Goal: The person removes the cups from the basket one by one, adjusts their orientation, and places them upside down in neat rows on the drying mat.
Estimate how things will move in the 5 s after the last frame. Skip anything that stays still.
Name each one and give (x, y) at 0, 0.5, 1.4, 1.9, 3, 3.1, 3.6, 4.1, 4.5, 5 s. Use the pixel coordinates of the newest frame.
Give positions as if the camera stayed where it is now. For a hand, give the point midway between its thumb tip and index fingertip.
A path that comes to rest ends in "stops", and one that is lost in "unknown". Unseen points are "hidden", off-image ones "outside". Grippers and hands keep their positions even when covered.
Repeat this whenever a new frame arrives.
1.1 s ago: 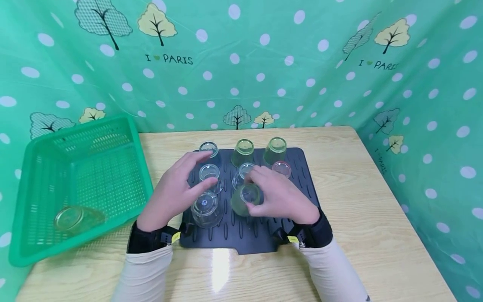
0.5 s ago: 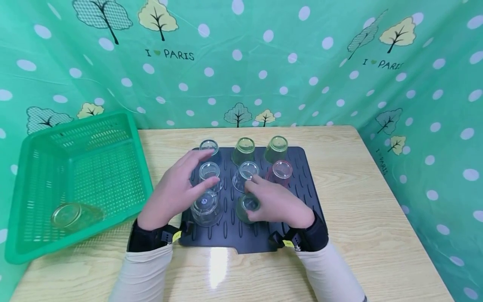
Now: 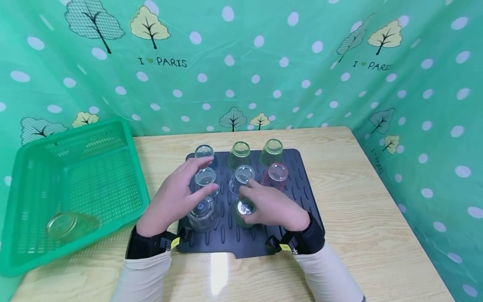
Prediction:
yellowish transparent cup: (72, 226) (72, 226) (72, 226) (72, 226) (73, 228) (77, 226) (79, 225) (78, 225) (82, 224) (82, 182)
left hand: (211, 172) (212, 173) (210, 176) (132, 174) (61, 230) (65, 232) (69, 224) (70, 224) (71, 222) (69, 184)
right hand: (237, 211) (236, 212) (236, 214) (238, 217) (238, 219) (240, 219) (239, 220) (239, 203) (243, 212) (255, 209)

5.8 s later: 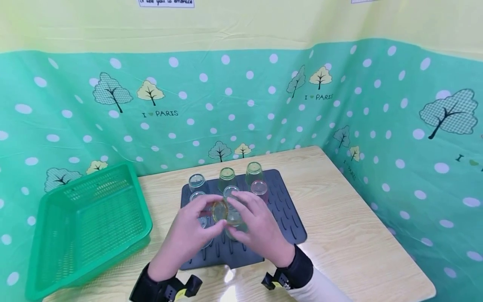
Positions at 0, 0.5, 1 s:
yellowish transparent cup: (226, 212) (244, 210) (267, 215)
left hand: (220, 211) (214, 206) (193, 206)
right hand: (225, 214) (244, 213) (265, 215)

